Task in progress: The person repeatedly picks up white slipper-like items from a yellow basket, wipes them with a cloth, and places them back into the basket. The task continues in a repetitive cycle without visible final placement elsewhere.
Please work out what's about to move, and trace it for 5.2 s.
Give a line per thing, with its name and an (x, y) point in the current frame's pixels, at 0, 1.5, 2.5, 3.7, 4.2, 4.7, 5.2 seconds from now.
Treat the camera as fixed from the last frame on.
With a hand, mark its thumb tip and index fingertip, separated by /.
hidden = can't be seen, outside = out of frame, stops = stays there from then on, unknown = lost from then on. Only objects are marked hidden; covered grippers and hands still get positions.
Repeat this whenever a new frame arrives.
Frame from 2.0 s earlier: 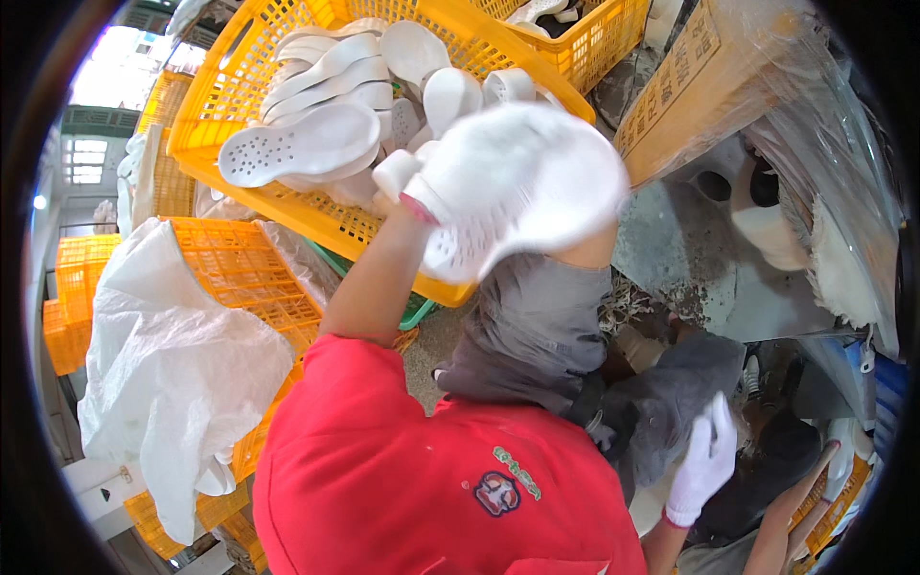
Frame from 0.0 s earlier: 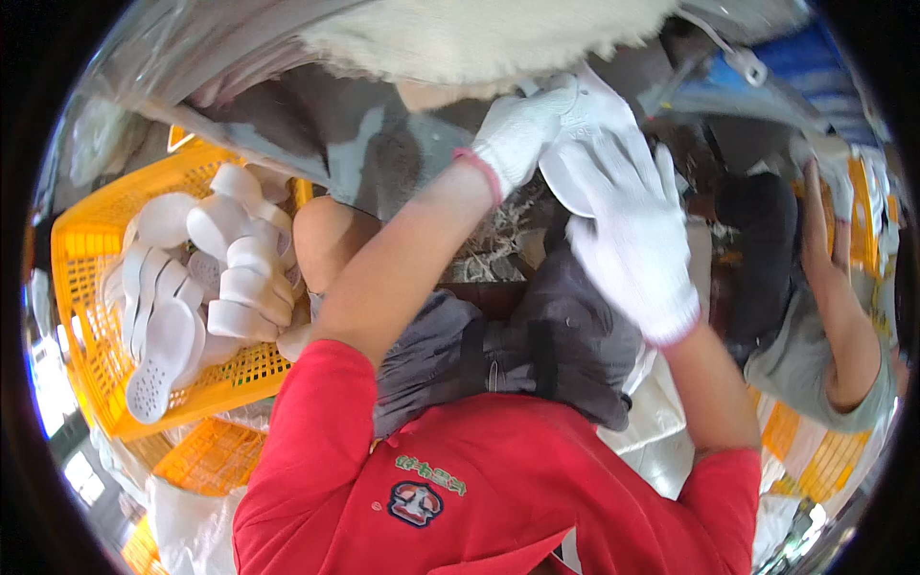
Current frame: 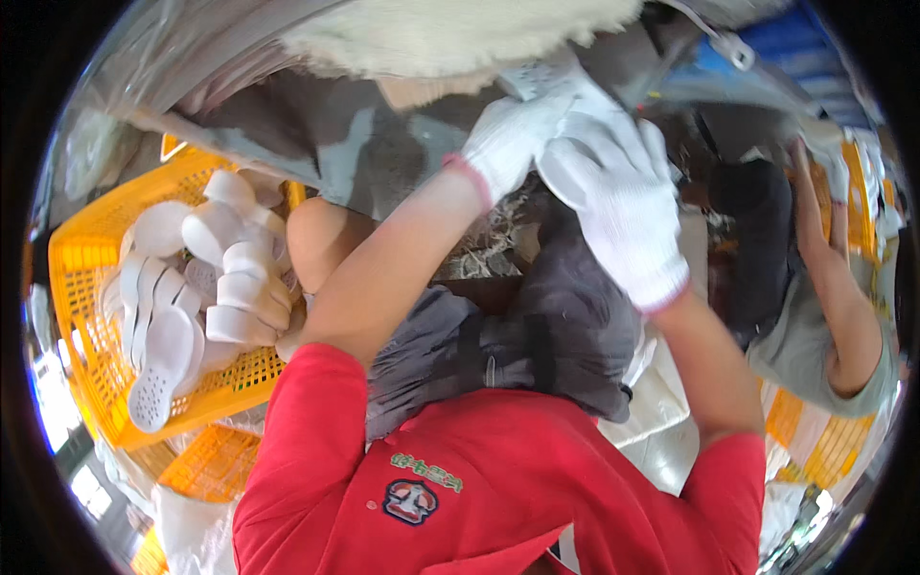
white shoe sole: (568, 122) (470, 136) (496, 150) hidden hidden hidden hidden
white shoe sole: hidden hidden hidden (204, 264) (624, 201) (518, 109) (579, 84)
left hand: (544, 96)/(554, 108) (421, 69)/(472, 66) (431, 81)/(467, 69) (232, 251)/(226, 239) (556, 241)/(516, 170) (493, 116)/(470, 92) (545, 63)/(535, 71)
right hand: (567, 188)/(553, 145) (447, 207)/(467, 148) (490, 205)/(469, 150) (597, 247)/(598, 208) (654, 271)/(641, 244) (556, 105)/(556, 93) (588, 89)/(641, 69)

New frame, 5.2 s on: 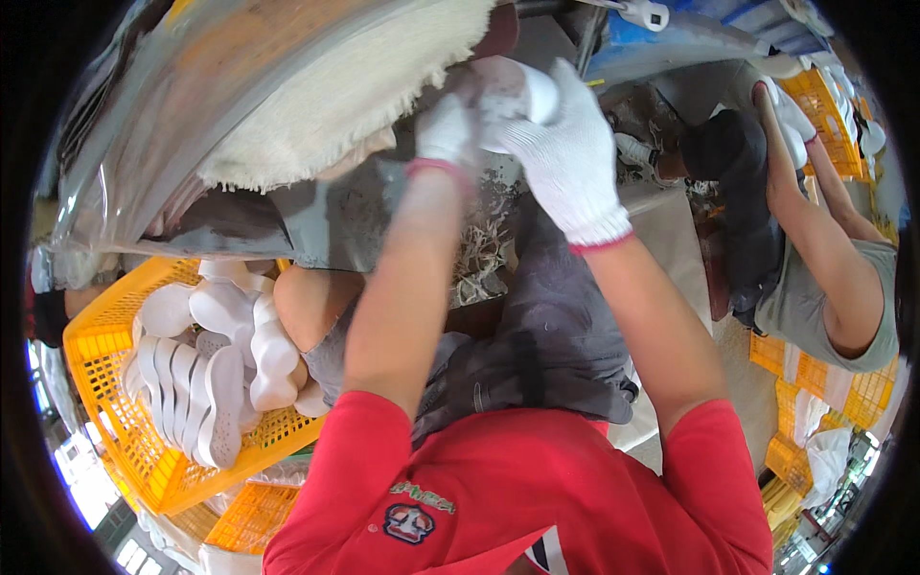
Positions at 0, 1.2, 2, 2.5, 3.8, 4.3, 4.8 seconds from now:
white shoe sole: (510, 98) (421, 173) (433, 205) (402, 164) (618, 189) hidden hidden
white shoe sole: hidden hidden hidden hidden (251, 359) (218, 321) (177, 398)
left hand: (476, 85)/(472, 94) (430, 143)/(437, 135) (395, 123)/(432, 115) (373, 151)/(399, 128) (378, 227)/(379, 220) (240, 309)/(205, 320) (191, 363)/(183, 337)
right hand: (510, 105)/(564, 65) (406, 201)/(393, 172) (405, 277)/(419, 209) (389, 227)/(382, 190) (646, 285)/(647, 257) (586, 255)/(578, 208) (515, 330)/(492, 297)

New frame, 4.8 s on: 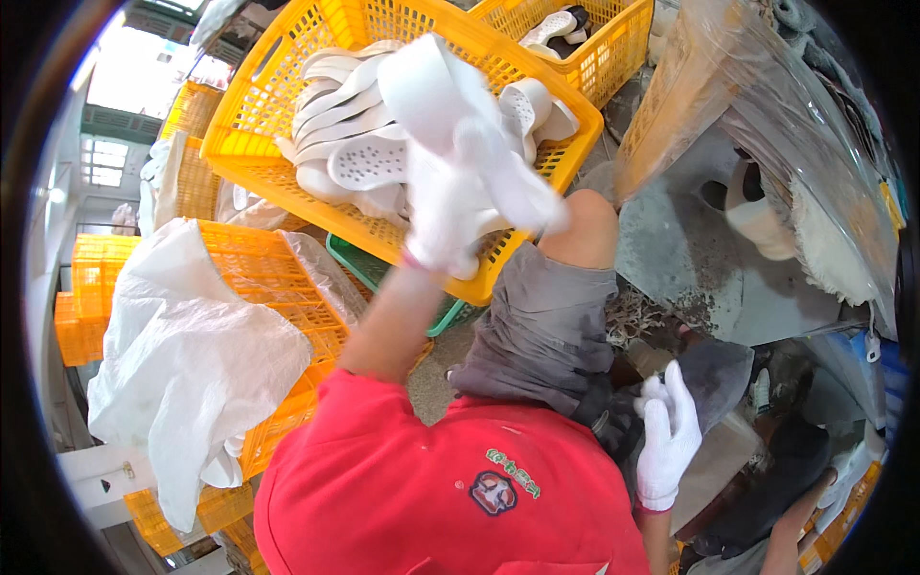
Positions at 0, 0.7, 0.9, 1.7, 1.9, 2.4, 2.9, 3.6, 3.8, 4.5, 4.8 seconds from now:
white shoe sole: (467, 132) (762, 280) (730, 324) (764, 324) (746, 303) (736, 258) (703, 332) (723, 284) (725, 275) (718, 291) (730, 313)
left hand: (510, 137)/(503, 112) (744, 241)/(726, 224) (747, 287)/(737, 284) (776, 290)/(772, 291) (742, 242)/(767, 277) (735, 226)/(750, 242) (737, 255)/(742, 262) (719, 204)/(742, 231) (713, 198)/(737, 228) (713, 227)/(728, 236) (736, 240)/(742, 256)
right hand: (664, 404)/(672, 371) (794, 299)/(794, 281) (777, 289)/(786, 276) (755, 336)/(779, 304) (723, 347)/(733, 314) (723, 282)/(741, 254) (705, 285)/(712, 265) (686, 310)/(730, 297) (702, 289)/(735, 281) (690, 343)/(705, 326) (705, 377)/(719, 353)

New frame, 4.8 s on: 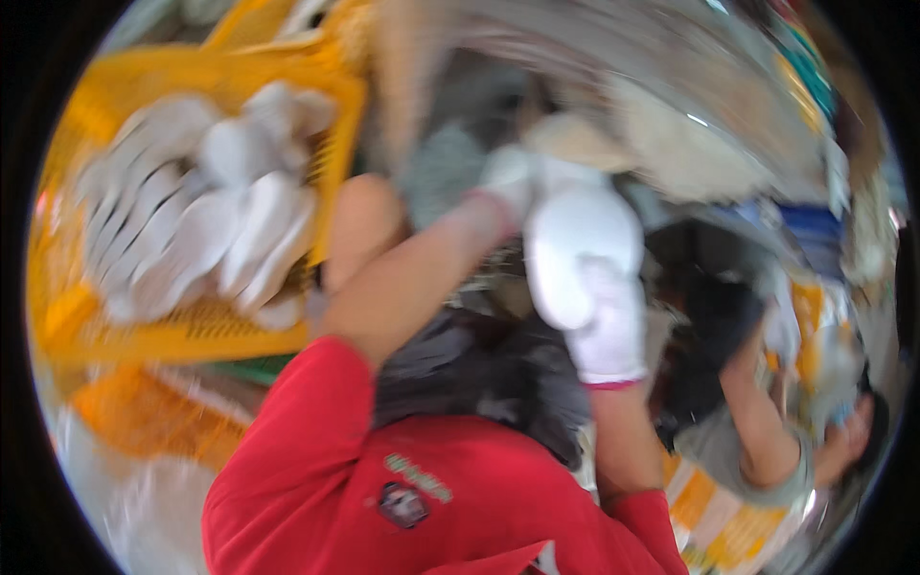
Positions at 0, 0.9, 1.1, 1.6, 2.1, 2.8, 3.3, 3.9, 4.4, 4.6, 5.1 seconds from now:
white shoe sole: (259, 230) (239, 169) (157, 169) (646, 291) (589, 252) (623, 189) (556, 178) (562, 179) (550, 224) (549, 243) (552, 180)
left hand: (558, 152)/(572, 164) (268, 172)/(230, 138) (183, 145)/(164, 130) (626, 219)/(622, 223) (595, 196)/(586, 192) (598, 183)/(604, 178) (538, 120)/(561, 136) (584, 191)/(571, 168) (600, 138)/(586, 100) (518, 142)/(569, 167) (512, 140)/(556, 145)
right hand: (579, 309)/(584, 280) (592, 339)/(606, 304) (574, 340)/(592, 306) (655, 328)/(675, 302) (631, 197)/(635, 177) (607, 246)/(622, 220) (551, 217)/(551, 177) (554, 182)/(564, 168) (524, 229)/(522, 188) (508, 296)/(568, 237) (528, 206)/(541, 189)

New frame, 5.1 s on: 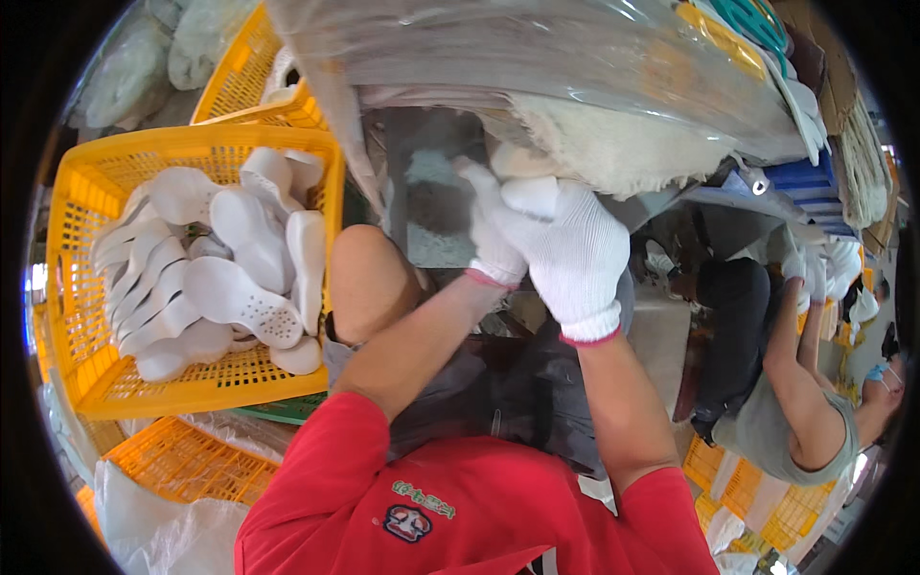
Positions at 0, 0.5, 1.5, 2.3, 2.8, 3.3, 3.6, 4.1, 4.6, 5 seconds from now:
white shoe sole: (529, 197) (544, 251) hidden hidden hidden hidden hidden hidden hidden hidden
white shoe sole: (306, 267) (306, 267) (252, 244) (634, 272) (553, 240) (581, 189) (607, 242) (536, 201) (539, 201) (526, 261)
left hand: (485, 167)/(531, 161) (492, 161)/(521, 153) (269, 234)/(276, 214) (595, 212)/(600, 203) (554, 209)/(524, 200) (554, 175)/(524, 164) (607, 185)/(599, 177) (510, 140)/(534, 157) (534, 201)/(518, 180) (529, 136)/(550, 154)
right hand: (506, 228)/(517, 209) (546, 313)/(549, 285) (612, 355)/(616, 325) (641, 321)/(668, 287) (596, 188)/(602, 177) (610, 183)/(629, 167) (597, 244)/(613, 196) (535, 230)/(526, 193) (534, 216)/(536, 189) (508, 268)/(518, 196)

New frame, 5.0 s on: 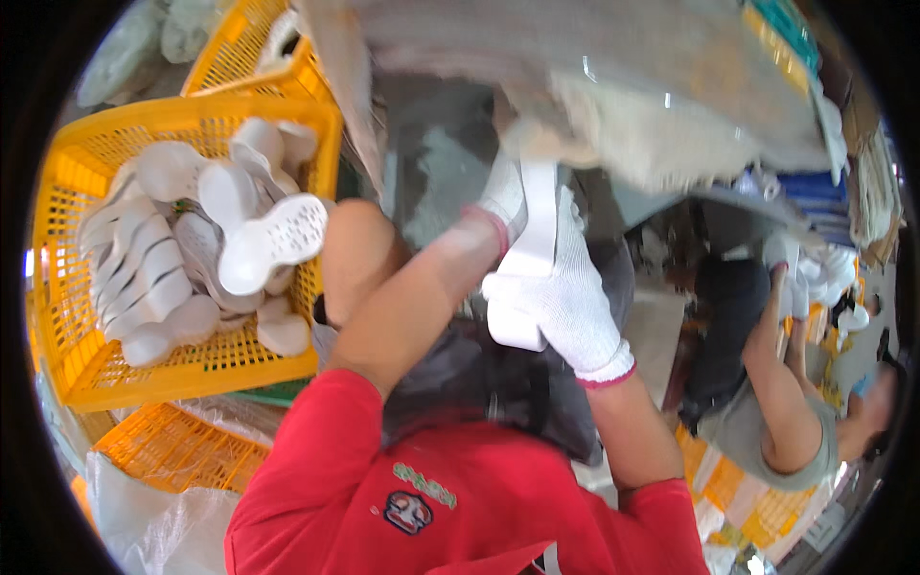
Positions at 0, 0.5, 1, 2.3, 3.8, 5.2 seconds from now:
white shoe sole: (529, 244) (527, 234) (534, 205) (565, 229) hidden hidden
white perforated shoe sole: (272, 243) (272, 243) (272, 243) (272, 243) (546, 249) (527, 192)
left hand: (536, 115)/(557, 135) (516, 148)/(497, 139) (491, 107)/(544, 125) (505, 147)/(528, 146) (573, 193)/(567, 186) (557, 173)/(553, 169)
right hand: (511, 251)/(525, 176) (545, 261)/(527, 217) (507, 259)/(547, 218) (605, 322)/(600, 295) (609, 196)/(615, 172) (538, 228)/(541, 184)

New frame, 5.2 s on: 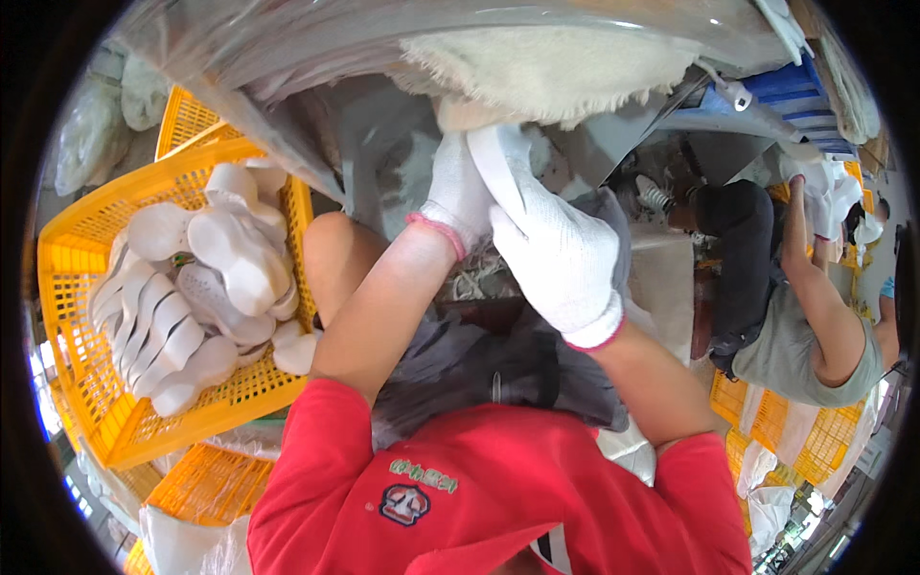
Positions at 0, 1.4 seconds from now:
white perforated shoe sole: (499, 165) (492, 140)
left hand: (518, 139)/(516, 137) (441, 128)/(497, 106)
right hand: (502, 198)/(493, 154) (455, 201)/(474, 165)

